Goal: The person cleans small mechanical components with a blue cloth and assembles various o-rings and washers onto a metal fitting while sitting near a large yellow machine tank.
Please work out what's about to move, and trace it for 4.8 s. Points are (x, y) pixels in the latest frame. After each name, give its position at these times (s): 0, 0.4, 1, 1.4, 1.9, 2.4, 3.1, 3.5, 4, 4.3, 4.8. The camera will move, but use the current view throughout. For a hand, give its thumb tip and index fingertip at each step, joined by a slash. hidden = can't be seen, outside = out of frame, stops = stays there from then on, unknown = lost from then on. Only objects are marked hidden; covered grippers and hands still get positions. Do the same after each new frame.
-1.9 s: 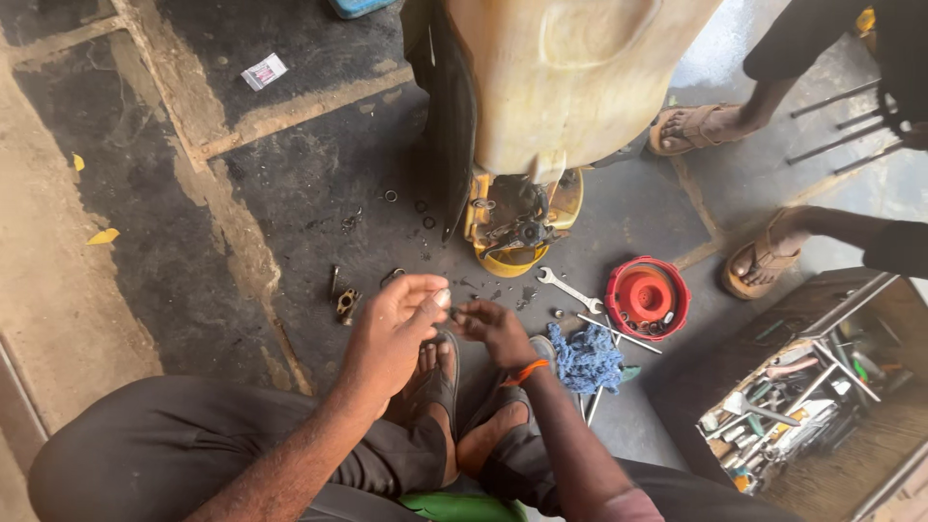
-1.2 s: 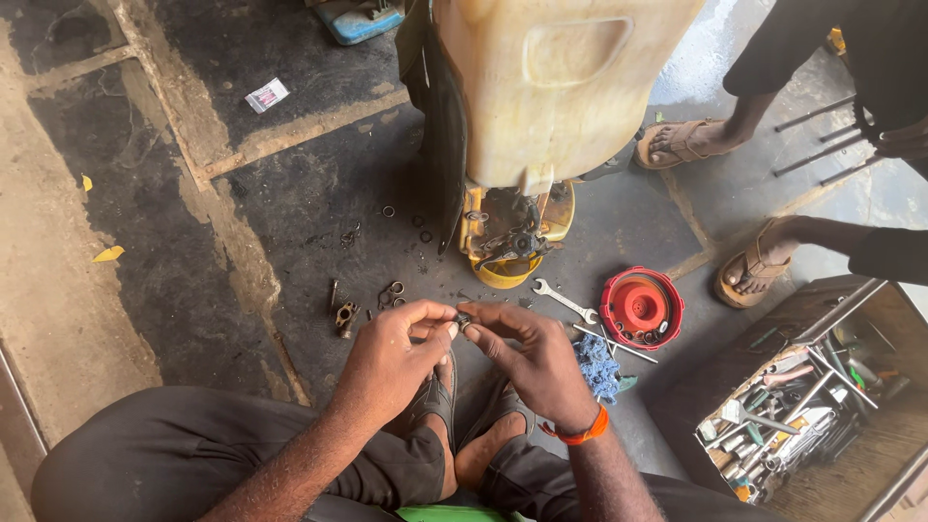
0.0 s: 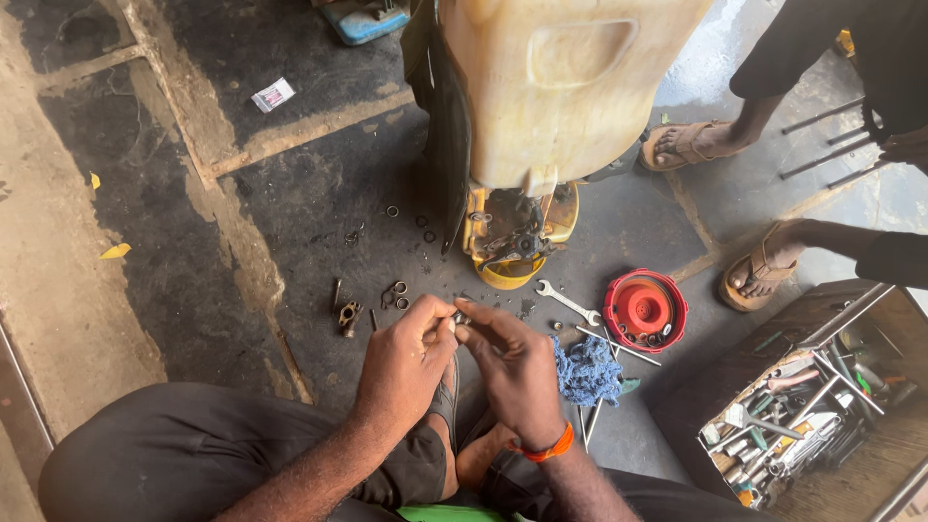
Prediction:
small cylindrical metal valve: (460, 318) hidden hidden hidden hidden hidden hidden hidden hidden (456, 349) (467, 357)
small silver washer: hidden hidden hidden (444, 366) (447, 365) hidden hidden hidden hidden (434, 350) (450, 360)
left hand: (455, 332)/(453, 328) (443, 325)/(446, 325) (420, 288)/(454, 303) (444, 305)/(507, 327) (440, 302)/(496, 316) (468, 324)/(498, 327) (479, 335)/(487, 340) (469, 324)/(478, 331) (471, 326)/(480, 333) (445, 300)/(488, 316) (441, 295)/(496, 320)
right hand: (456, 338)/(459, 306) (448, 343)/(453, 304) (482, 343)/(474, 319) (470, 386)/(471, 351) (466, 381)/(471, 337) (494, 360)/(501, 330) (533, 344)/(529, 337) (556, 329)/(553, 329) (558, 328)/(554, 328) (512, 355)/(510, 333) (490, 370)/(491, 347)

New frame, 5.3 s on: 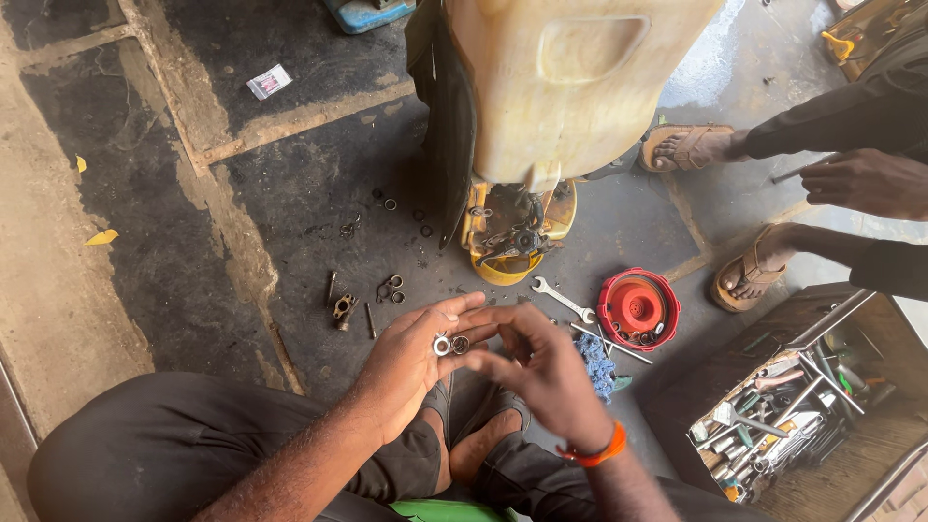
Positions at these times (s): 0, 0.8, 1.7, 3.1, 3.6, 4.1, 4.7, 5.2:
small cylindrical metal valve: (460, 345) hidden hidden (331, 166) (453, 306) (504, 354) (490, 338) (479, 298)
left hand: (445, 312)/(480, 301) (470, 318)/(489, 338) (245, 172)/(240, 172) (312, 164)/(331, 167) (429, 306)/(459, 300) (482, 348)/(508, 340) (472, 337)/(497, 329) (459, 296)/(491, 297)
right hand: (470, 365)/(472, 328) (485, 351)/(481, 307) (501, 362)/(502, 359) (528, 355)/(517, 345) (525, 345)/(511, 337) (567, 363)/(560, 342) (501, 367)/(517, 332) (509, 358)/(523, 325)

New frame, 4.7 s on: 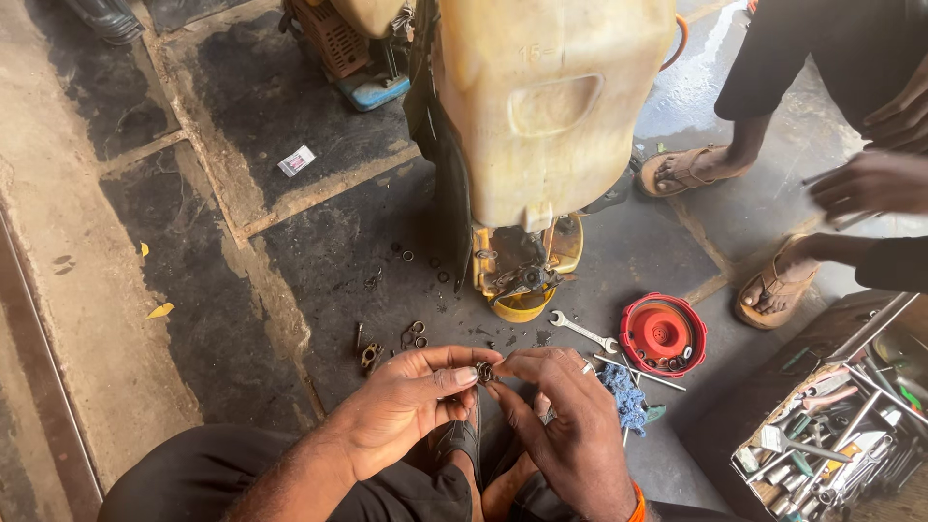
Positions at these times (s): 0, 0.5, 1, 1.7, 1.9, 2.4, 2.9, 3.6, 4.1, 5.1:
small cylindrical metal valve: (484, 373) (472, 336) (488, 351) (476, 346) (483, 357) (486, 365) (481, 364) (481, 372) (468, 359) hidden
small silver washer: hidden (444, 370) (474, 363) (513, 355) (501, 360) (489, 365) hidden hidden hidden hidden
small silver washer: hidden hidden hidden (442, 380) hidden hidden hidden hidden (444, 390) (453, 362)
left hand: (469, 373)/(495, 363) (453, 335)/(485, 333) (465, 345)/(502, 353) (457, 348)/(485, 344) (465, 356)/(492, 354) (472, 363)/(495, 359) (474, 368)/(501, 364) (474, 371)/(497, 372) (458, 359)/(481, 362) (445, 356)/(471, 365)
right hand: (496, 400)/(505, 365) (502, 391)/(509, 358) (462, 385)/(464, 362) (525, 362)/(510, 345) (515, 363)/(502, 349) (504, 366)/(494, 359) (490, 371)/(495, 344) (493, 371)/(488, 357) (483, 376)/(494, 350) (462, 389)/(456, 365)

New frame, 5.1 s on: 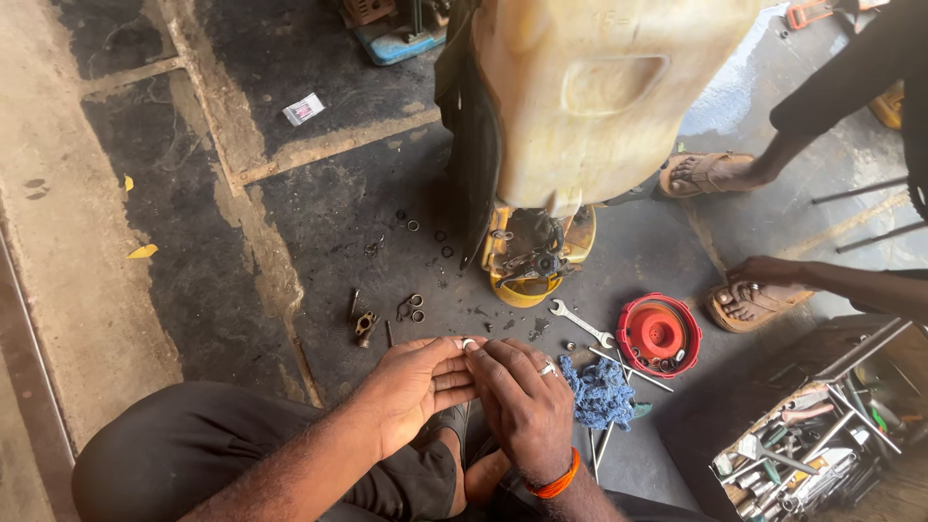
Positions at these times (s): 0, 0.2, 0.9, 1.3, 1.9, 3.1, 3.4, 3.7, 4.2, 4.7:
left hand: (458, 337)/(482, 349) (457, 346)/(482, 357) (481, 364)/(500, 380) (458, 338)/(474, 351) (460, 339)/(473, 352) (467, 329)/(472, 349) (466, 331)/(476, 339) (478, 337)/(489, 350) (491, 345)/(509, 357) (483, 338)/(503, 352)
right hand: (477, 373)/(475, 348) (480, 383)/(475, 354) (491, 392)/(497, 376) (572, 326)/(590, 314) (587, 381)/(588, 368) (629, 341)/(622, 332) (629, 336)/(625, 330) (592, 298)/(588, 290) (512, 357)/(501, 328) (497, 367)/(498, 330)

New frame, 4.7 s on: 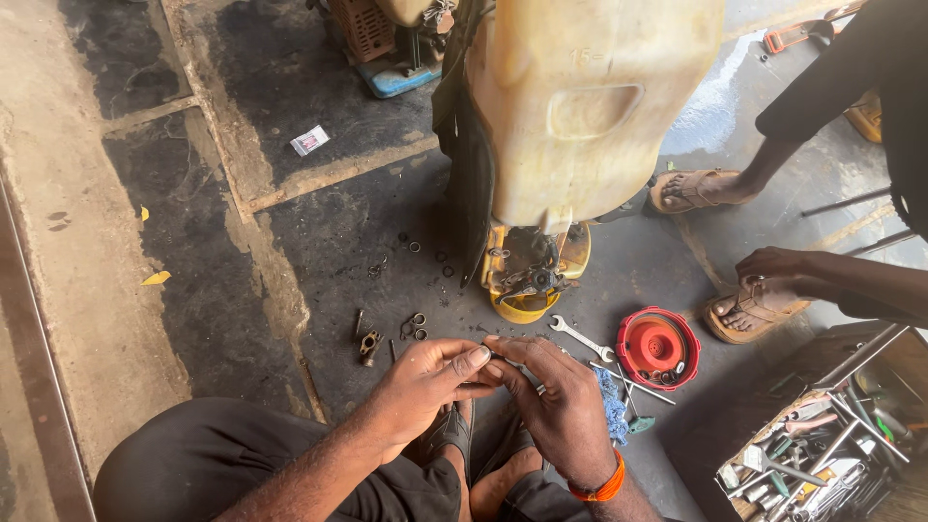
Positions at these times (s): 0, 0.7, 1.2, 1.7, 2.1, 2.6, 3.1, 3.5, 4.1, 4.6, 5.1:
blue cloth: (613, 405) (613, 405) (613, 405) (613, 405) (613, 405) (613, 405) (613, 405) (613, 405) (579, 394) (454, 395) (464, 360)
small cylindrical metal valve: hidden (493, 374) (492, 363) (486, 355) (476, 344) (486, 374) (516, 367) (535, 363) (556, 358) stops
left hand: (479, 348)/(499, 362) (493, 384)/(492, 358) (495, 375)/(489, 344) (494, 376)/(486, 345) (476, 350)/(481, 343) (478, 352)/(501, 372) (432, 315)/(455, 315) (420, 313)/(443, 318) (386, 302)/(391, 292) (436, 366)/(457, 388) (452, 371)/(476, 383)
right hand: (493, 375)/(493, 340) (512, 384)/(502, 371) (512, 376)/(506, 359) (511, 366)/(509, 350) (494, 366)/(505, 335) (482, 394)/(494, 352) (542, 334)/(552, 323) (532, 357)/(537, 351) (598, 395)/(603, 389) (452, 417)/(450, 376) (469, 405)/(474, 375)

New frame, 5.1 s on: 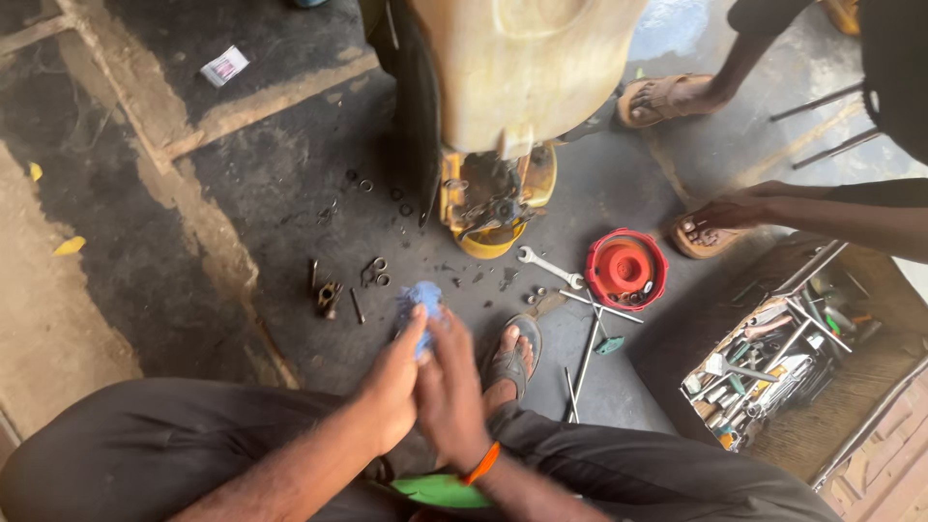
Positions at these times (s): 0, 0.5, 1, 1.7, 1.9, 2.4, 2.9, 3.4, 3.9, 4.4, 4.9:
blue cloth: (420, 312) (541, 327) (571, 370) stops
flanged metal fitting: (328, 297) (328, 297) (307, 261) (351, 248) (350, 243) (263, 268) (329, 294) (336, 331) (349, 339) (370, 356) (370, 347)
left hand: (416, 323)/(444, 332) (385, 292)/(402, 284) (334, 288)/(313, 265) (361, 260)/(350, 248) (355, 250)/(346, 227) (269, 261)/(257, 236) (309, 272)/(332, 261) (316, 264)/(372, 295) (338, 275)/(389, 308) (360, 292)/(407, 317) (355, 285)/(408, 310)
right hand: (435, 356)/(438, 326) (545, 319)/(560, 317) (603, 302)/(608, 305) (646, 281)/(650, 282) (650, 279)/(652, 282) (624, 287)/(628, 290) (621, 303)/(637, 308) (642, 306)/(647, 304) (610, 265)/(612, 264) (421, 357)/(415, 337) (403, 372)/(401, 342)

